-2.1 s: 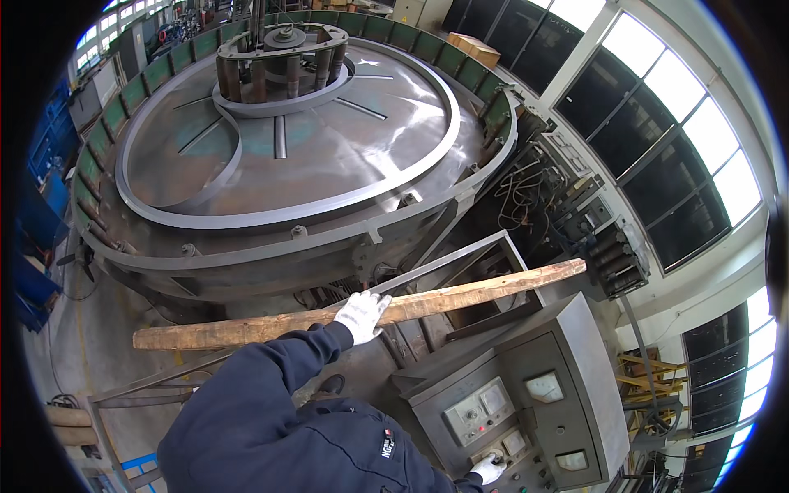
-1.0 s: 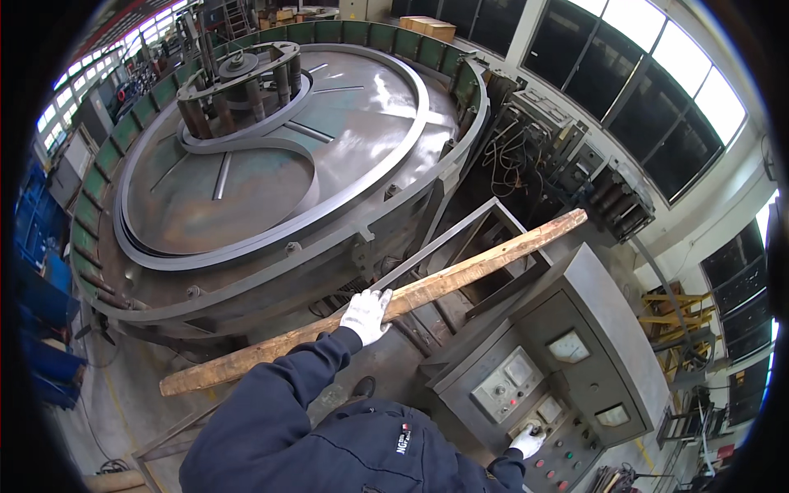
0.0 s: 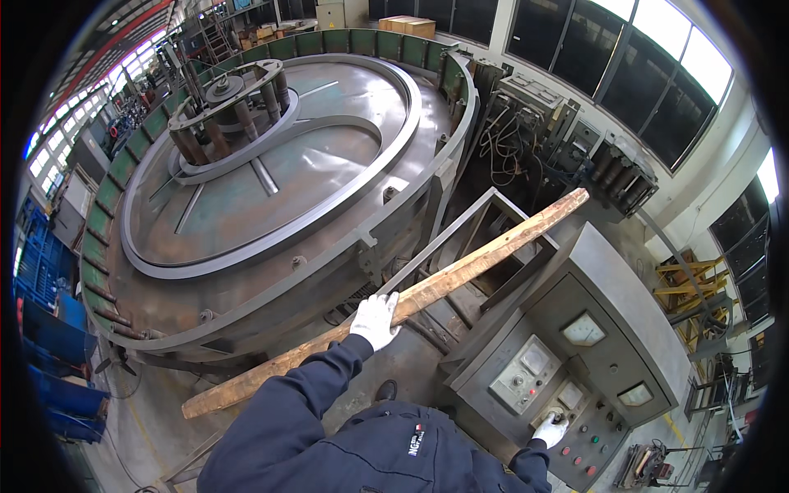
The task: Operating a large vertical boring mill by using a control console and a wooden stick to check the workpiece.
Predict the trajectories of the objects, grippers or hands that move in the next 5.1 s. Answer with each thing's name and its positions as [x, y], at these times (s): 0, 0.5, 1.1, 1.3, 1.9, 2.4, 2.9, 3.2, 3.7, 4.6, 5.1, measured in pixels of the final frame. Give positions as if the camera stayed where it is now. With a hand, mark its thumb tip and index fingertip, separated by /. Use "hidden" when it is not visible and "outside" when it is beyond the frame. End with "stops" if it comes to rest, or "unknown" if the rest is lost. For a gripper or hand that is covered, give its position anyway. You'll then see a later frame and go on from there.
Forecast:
left hand: [399, 327]/[392, 293] [400, 327]/[393, 293] [399, 327]/[395, 292] [400, 327]/[394, 293] [399, 328]/[393, 294] [397, 328]/[392, 292] [402, 326]/[402, 285] [470, 361]/[482, 338] [505, 387]/[509, 374] [510, 388]/[508, 381] [510, 388]/[510, 382]

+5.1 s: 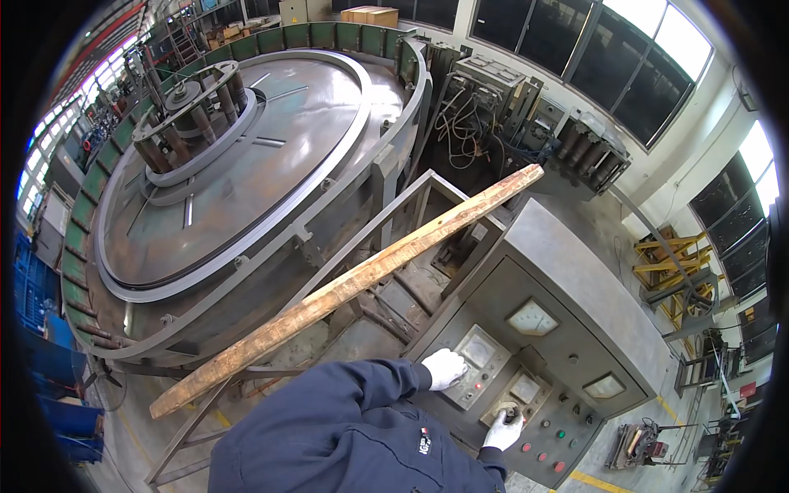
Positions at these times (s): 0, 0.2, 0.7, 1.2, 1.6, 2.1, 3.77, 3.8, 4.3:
left hand: [457, 380]/[456, 374] [457, 380]/[457, 374] [456, 380]/[458, 372] [452, 379]/[455, 371] [450, 376]/[452, 368] [442, 370]/[449, 361] [458, 375]/[458, 372] stops

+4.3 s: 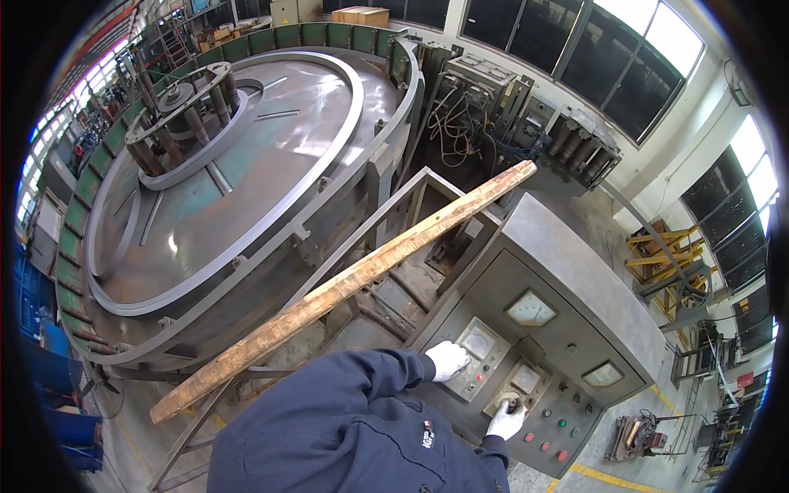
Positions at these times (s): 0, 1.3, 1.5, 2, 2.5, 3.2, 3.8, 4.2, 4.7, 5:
left hand: [460, 368]/[459, 365] [459, 369]/[460, 364] [459, 369]/[459, 364] [460, 368]/[459, 365] [460, 368]/[459, 365] [459, 369]/[460, 364] [458, 369]/[460, 364] [457, 370]/[459, 362] [416, 339]/[417, 320] [349, 304]/[340, 274]

